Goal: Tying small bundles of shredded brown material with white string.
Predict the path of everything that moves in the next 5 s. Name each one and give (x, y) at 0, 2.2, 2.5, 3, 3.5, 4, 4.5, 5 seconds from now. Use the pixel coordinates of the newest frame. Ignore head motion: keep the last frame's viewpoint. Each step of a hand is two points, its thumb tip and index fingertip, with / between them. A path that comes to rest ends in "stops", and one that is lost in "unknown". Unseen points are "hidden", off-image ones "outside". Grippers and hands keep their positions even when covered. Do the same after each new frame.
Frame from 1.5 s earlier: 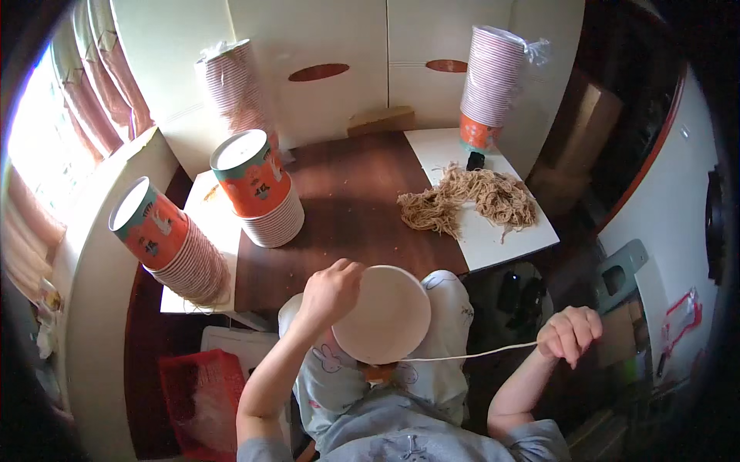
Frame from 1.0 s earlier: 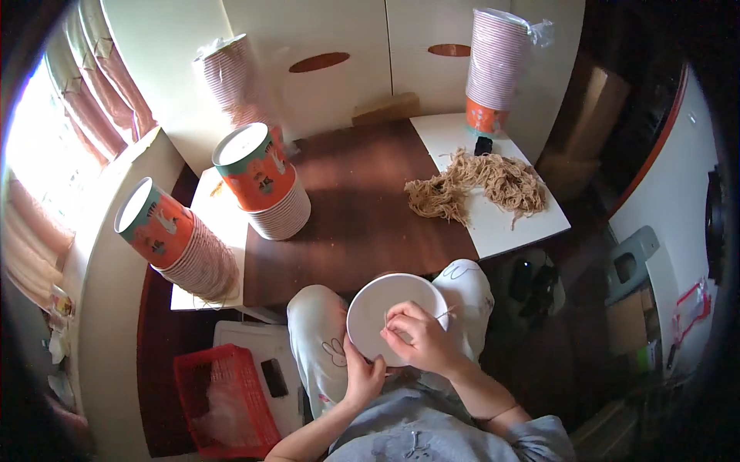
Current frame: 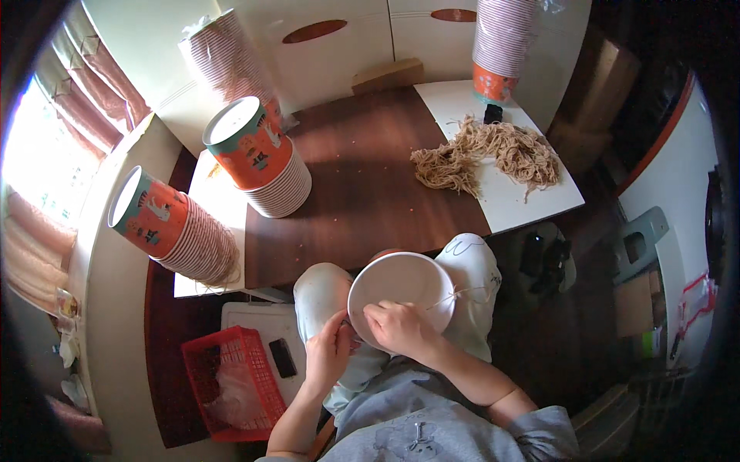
left hand: (345, 327)/(349, 314) (350, 328)/(351, 323) (340, 321)/(335, 324) (347, 322)/(340, 316) (344, 325)/(339, 313) (347, 324)/(344, 316) (343, 320)/(344, 311) (350, 322)/(351, 310)
right hand: (371, 316)/(374, 316) (368, 324)/(363, 317) (367, 346)/(369, 344) (356, 324)/(351, 311) (358, 314)/(365, 306) (359, 314)/(368, 304) (360, 315)/(365, 307) (360, 319)/(365, 309)

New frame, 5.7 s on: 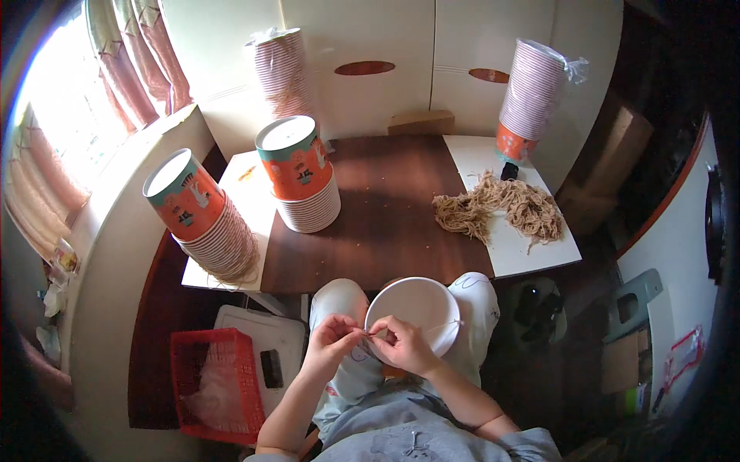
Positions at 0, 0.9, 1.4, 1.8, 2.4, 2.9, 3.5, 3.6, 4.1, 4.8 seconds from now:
piece of pale twine: (437, 327) (441, 327) (437, 328) (438, 330) (438, 332) (439, 331) (439, 331) (439, 332) (442, 337) (373, 372)
left hand: (357, 332)/(352, 324) (364, 339)/(369, 327) (361, 336)/(360, 332) (357, 342)/(354, 333) (371, 352)/(368, 348) (369, 349)/(369, 345) (372, 353)/(371, 349) (370, 355)/(370, 351) (361, 356)/(360, 353) (370, 382)/(374, 386)
right hand: (372, 337)/(376, 330) (377, 332)/(380, 329) (376, 333)/(376, 328) (378, 332)/(378, 328) (382, 346)/(383, 342) (384, 345)/(387, 341) (384, 347)/(386, 344) (382, 347)/(386, 344) (386, 353)/(389, 349) (384, 393)/(391, 396)

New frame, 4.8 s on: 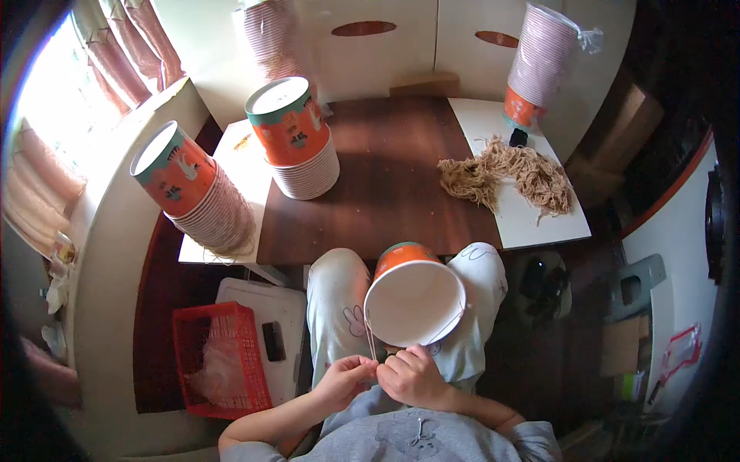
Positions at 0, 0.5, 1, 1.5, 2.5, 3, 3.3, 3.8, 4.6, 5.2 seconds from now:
orange and teal paper bucket: (414, 296) (411, 297) (410, 305) (384, 251) (173, 163) (169, 163) stops
orange and teal paper bucket: (287, 121) (287, 121) (287, 121) (287, 121) (287, 121) (287, 121) (287, 121) (284, 101) (376, 247) (410, 293)
piece of pale twine: (373, 349) (420, 367) (381, 392) (371, 378) (224, 253) hidden hidden hidden hidden hidden
left hand: (370, 359)/(374, 363) (363, 346)/(366, 352) (363, 342)/(364, 351) (321, 292)/(313, 288) (166, 199)/(159, 187) (182, 167)/(163, 151) (274, 128)/(257, 99) (262, 97)/(254, 87) (299, 219)/(315, 205) (356, 283)/(367, 272)
right hand: (384, 372)/(392, 375) (379, 416)/(383, 409) (404, 427)/(405, 416) (394, 402)/(390, 394) (237, 256)/(222, 238) (341, 304)/(323, 289) (406, 283)/(400, 272) (418, 287)/(412, 279) (470, 274)/(475, 217) (479, 296)/(469, 233)

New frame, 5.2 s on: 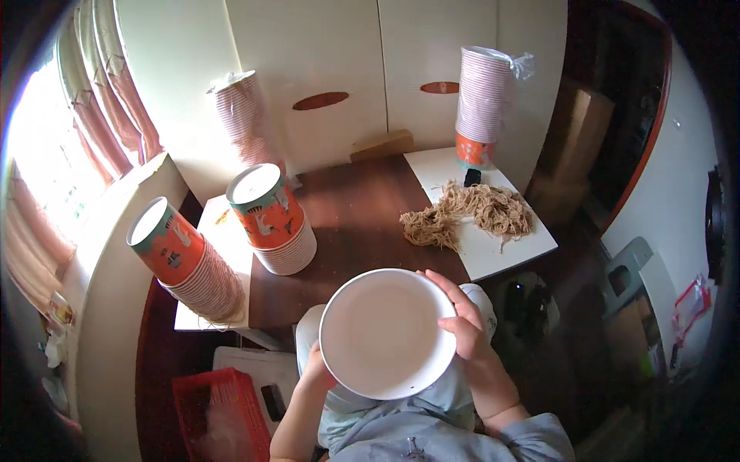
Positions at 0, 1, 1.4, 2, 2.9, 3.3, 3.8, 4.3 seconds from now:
piece of pale twine: hidden hidden (428, 221) (387, 234) (354, 237) (357, 287) (370, 347) (363, 364)
left hand: (341, 333)/(349, 324) (384, 299)/(394, 275) (340, 329)/(339, 312) (372, 276)/(362, 254) (297, 219)/(311, 223) (340, 290)/(341, 288) (365, 356)/(360, 351) (358, 374)/(357, 369)
right hand: (443, 322)/(425, 274) (425, 241)/(426, 241) (423, 215)/(425, 216) (393, 209)/(387, 203) (395, 263)/(393, 258) (378, 270)/(366, 249) (368, 351)/(359, 331) (369, 366)/(370, 363)

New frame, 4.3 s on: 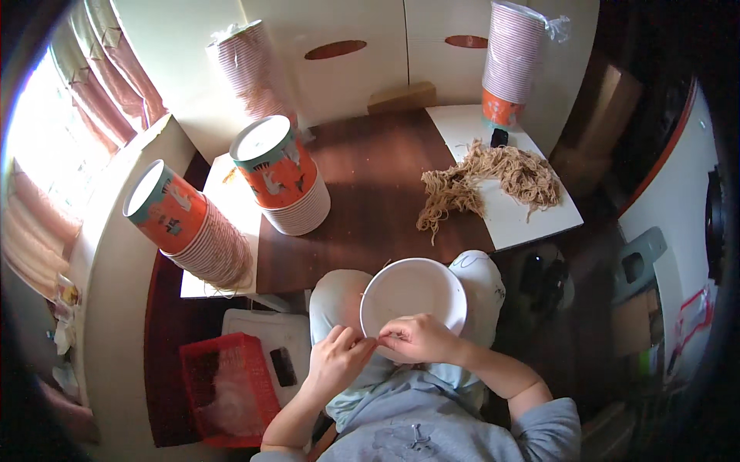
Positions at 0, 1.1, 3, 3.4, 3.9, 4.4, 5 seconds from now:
piece of pale twine: (377, 338) (365, 327) (370, 328) (360, 331) (365, 335) stops
left hand: (371, 349)/(370, 344) (362, 339)/(362, 331) (357, 331)/(361, 330) (360, 340)/(354, 335) (358, 333)/(356, 327) (363, 342)/(362, 336) (362, 342)/(364, 331)
right hand: (383, 341)/(385, 337) (372, 330)/(378, 326) (386, 338)/(389, 337) (371, 347)/(374, 339) (373, 338)/(376, 333) stops

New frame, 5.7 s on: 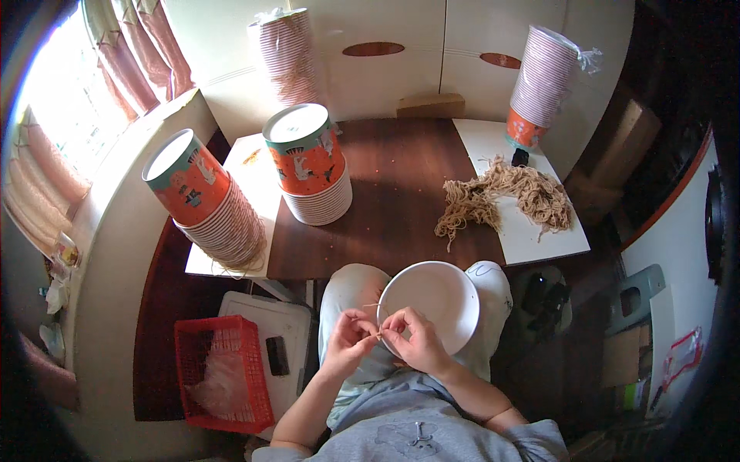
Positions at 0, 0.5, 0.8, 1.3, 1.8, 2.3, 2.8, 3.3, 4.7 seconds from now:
piece of pale twine: (379, 333) (382, 334) (380, 334) (385, 331) (382, 332) (381, 329) (406, 341) (443, 347) (479, 304)
left hand: (375, 337)/(364, 316) (371, 337)/(363, 319) (375, 335)/(366, 322) (382, 335)/(382, 330) (380, 337)/(377, 334) (383, 337)/(380, 336) (370, 353)/(368, 347) (378, 344)/(381, 333) (459, 319)/(457, 319)
right hand: (385, 332)/(393, 326) (391, 335)/(389, 325) (384, 339)/(388, 330) (392, 327)/(395, 326) (392, 328)/(392, 326) (398, 326)/(400, 324) (439, 344)/(436, 338) (513, 357)/(518, 360) (486, 310)/(488, 298)

